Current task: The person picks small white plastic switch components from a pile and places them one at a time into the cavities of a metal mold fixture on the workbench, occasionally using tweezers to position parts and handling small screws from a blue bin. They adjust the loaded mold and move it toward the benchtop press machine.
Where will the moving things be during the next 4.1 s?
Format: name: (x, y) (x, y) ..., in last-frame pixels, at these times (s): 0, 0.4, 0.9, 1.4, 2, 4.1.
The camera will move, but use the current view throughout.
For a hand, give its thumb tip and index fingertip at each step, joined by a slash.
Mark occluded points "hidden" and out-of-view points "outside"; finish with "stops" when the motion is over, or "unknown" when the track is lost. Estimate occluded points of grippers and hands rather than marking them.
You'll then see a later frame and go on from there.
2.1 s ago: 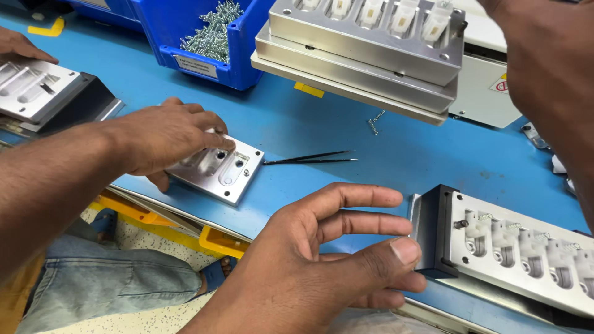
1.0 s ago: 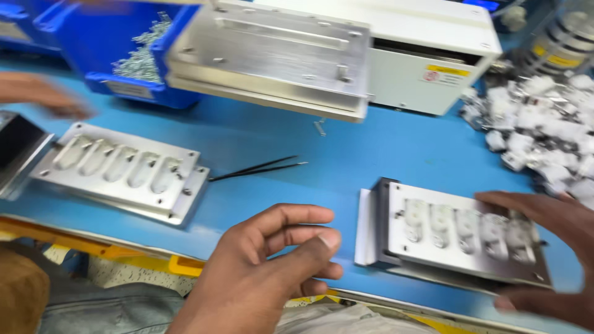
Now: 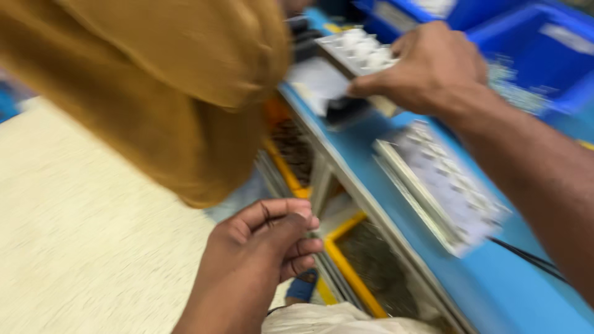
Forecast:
five-cavity metal mold plate: (360, 58) (321, 63) (330, 71) stops
five-cavity metal mold plate: (447, 181) (447, 181) (437, 154) outside outside outside
left hand: (298, 218)/(302, 216) (274, 213)/(276, 214) (344, 225)/(345, 225) outside/(472, 331) outside outside
right hand: (352, 92)/(400, 62) (320, 91)/(367, 57) (423, 210)/(467, 174) outside outside outside

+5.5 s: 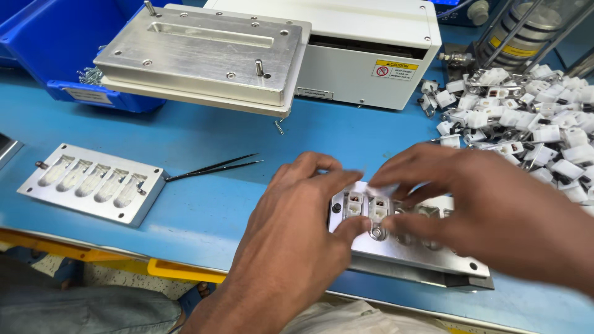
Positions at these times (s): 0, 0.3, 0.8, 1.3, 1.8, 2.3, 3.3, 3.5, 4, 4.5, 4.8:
black tweezers: (213, 168) (213, 168) (213, 168) (213, 168) (213, 168) (213, 168) (213, 168) (213, 168) (225, 166) (232, 170) (336, 191)
small white plastic switch component: hidden (447, 141) (423, 138) (393, 276) (400, 211) hidden hidden (403, 219) stops
small white plastic switch component: hidden hidden hidden (450, 130) (477, 145) (440, 226) (430, 222) stops
small white plastic switch component: hidden hidden hidden hidden hidden hidden hidden (473, 121) (468, 231) (473, 229) (455, 225)
left hand: (364, 226)/(358, 187) (382, 216)/(376, 172) (422, 116)/(407, 131) (393, 291)/(400, 270) (400, 240)/(393, 217) (412, 231)/(403, 218) (427, 229)/(416, 196) (385, 205)/(378, 175) (226, 176)/(227, 158) (225, 176)/(233, 168) (322, 207)/(328, 189)
right hand: (399, 210)/(382, 179) (445, 153)/(439, 130) (441, 149)/(432, 141) (457, 143)/(439, 134) (489, 130)/(479, 134) (442, 223)/(450, 218) (453, 126)/(455, 108) (474, 123)/(475, 111) (465, 220)/(480, 215) (468, 240)/(482, 222) (488, 226)/(491, 203)

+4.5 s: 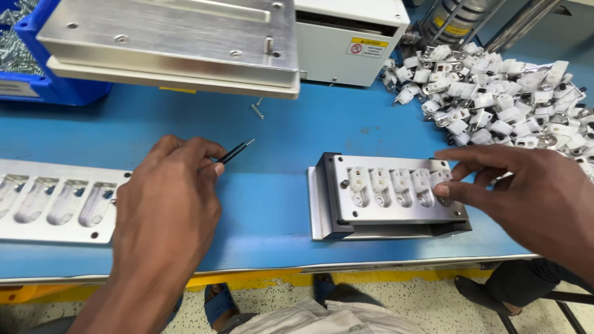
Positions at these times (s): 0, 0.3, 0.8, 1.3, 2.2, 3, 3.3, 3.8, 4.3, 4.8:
black tweezers: (221, 161) (345, 167) (488, 161) (486, 152) (482, 138) (533, 122) (498, 112) (525, 106) (535, 109) (497, 166)
small white plastic switch component: (441, 184) (427, 183) hidden hidden (427, 182) (459, 144) (468, 150) (466, 152) (466, 158) (446, 172)
left hand: (214, 168)/(218, 158) (335, 183)/(332, 166) (469, 177)/(444, 183) (527, 164)/(475, 175) (434, 192)/(426, 171) (473, 159)/(448, 136) (487, 171)/(456, 148) (486, 175)/(444, 155) (487, 172)/(454, 157) (456, 179)/(427, 166)
right hand: (438, 193)/(444, 177) (455, 179)/(451, 160) (496, 161)/(464, 164) (493, 183)/(487, 170) (455, 159)/(450, 155) (520, 123)/(500, 130) (475, 135)/(467, 135) (543, 87)/(530, 81) (534, 111)/(522, 109) (450, 187)/(455, 169)

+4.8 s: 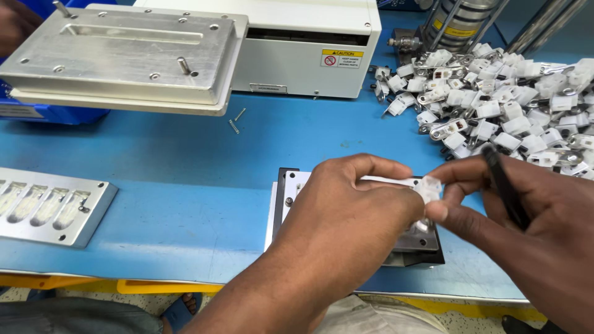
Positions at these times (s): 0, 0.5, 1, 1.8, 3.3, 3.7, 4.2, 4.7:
five-cavity metal mold plate: (364, 212) (364, 212) (364, 212) (364, 212) (364, 212) (364, 212) (355, 213) (328, 225)
black tweezers: (504, 187) (469, 206) (521, 144) (421, 139) (383, 140) (425, 138) (383, 148) (383, 148)
small white plastic switch component: (427, 193) (407, 200) (170, 10) stops
left hand: (420, 203)/(402, 186) (362, 175)/(367, 164) (411, 217)/(402, 184) (367, 217)/(354, 187) (350, 217)/(339, 185) (373, 223)/(362, 190) (335, 260)/(335, 176) (280, 290)/(257, 149)
right hand: (447, 211)/(458, 190) (421, 216)/(425, 190) (515, 148)/(493, 149) (412, 148)/(401, 144) (377, 155)/(371, 148) (411, 155)/(400, 152) (415, 160)/(411, 136) (371, 288)/(343, 161)

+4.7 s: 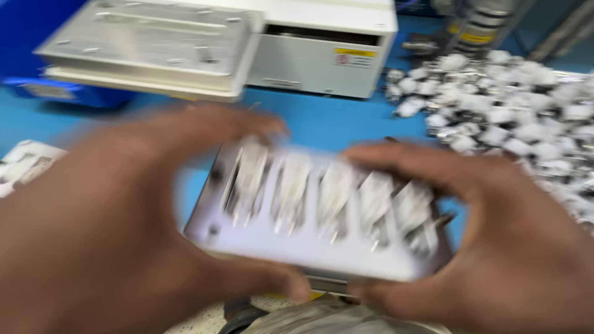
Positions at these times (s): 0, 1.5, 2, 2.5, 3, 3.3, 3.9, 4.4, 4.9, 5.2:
five-cavity metal mold plate: (325, 209) (175, 15) (146, 14) (145, 20) stops
five-cavity metal mold plate: hidden (60, 178) (60, 178) (60, 178) (60, 178) (63, 174) (122, 242) (377, 197) (350, 205) (350, 205)
left hand: (276, 268)/(264, 136) (82, 22)/outside (101, 42)/outside (110, 143)/(86, 103) (95, 198)/(87, 186) outside (93, 229)/(136, 225) (334, 197)/(285, 156) (309, 180)/(282, 152) (417, 154)/(397, 124)
right hand: (366, 279)/(347, 155) (246, 82)/outside (206, 70)/outside outside outside (87, 222)/(118, 151) (177, 315)/(203, 201) (390, 254)/(400, 165) (408, 158)/(404, 127) (447, 150)/(446, 125)

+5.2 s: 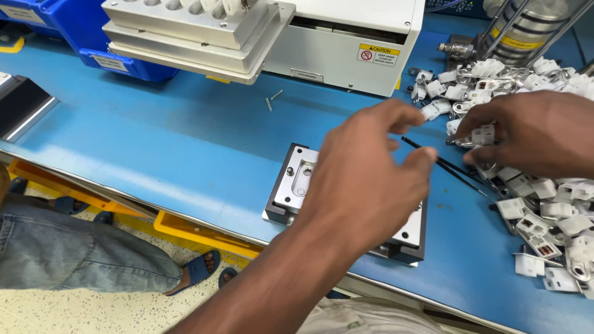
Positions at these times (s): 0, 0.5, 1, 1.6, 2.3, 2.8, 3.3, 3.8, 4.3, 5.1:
small white plastic switch component: hidden (471, 125) (449, 115) (366, 264) (315, 173) (307, 174) (307, 176) (307, 176) hidden hidden
small white plastic switch component: hidden hidden hidden (470, 159) (345, 186) (334, 183) (331, 182) (331, 182) hidden hidden
small white plastic switch component: hidden hidden hidden hidden (392, 122) (392, 122) (448, 153) (397, 162) (357, 191) hidden
left hand: (423, 157)/(410, 125) (464, 142)/(461, 114) (467, 134)/(445, 113) (349, 302)/(386, 250) (324, 195)/(319, 175) (309, 197)/(320, 166) (328, 198)/(334, 176) (330, 203)/(337, 172) (348, 203)/(360, 174) (406, 200)/(416, 176)
right hand: (473, 162)/(477, 137) (490, 120)/(486, 106) (512, 152)/(507, 141) (470, 172)/(458, 162) (369, 197)/(382, 182) (345, 200)/(356, 181) (447, 167)/(448, 153) (412, 175)/(418, 147) (397, 204)/(402, 172) (449, 207)/(448, 180)

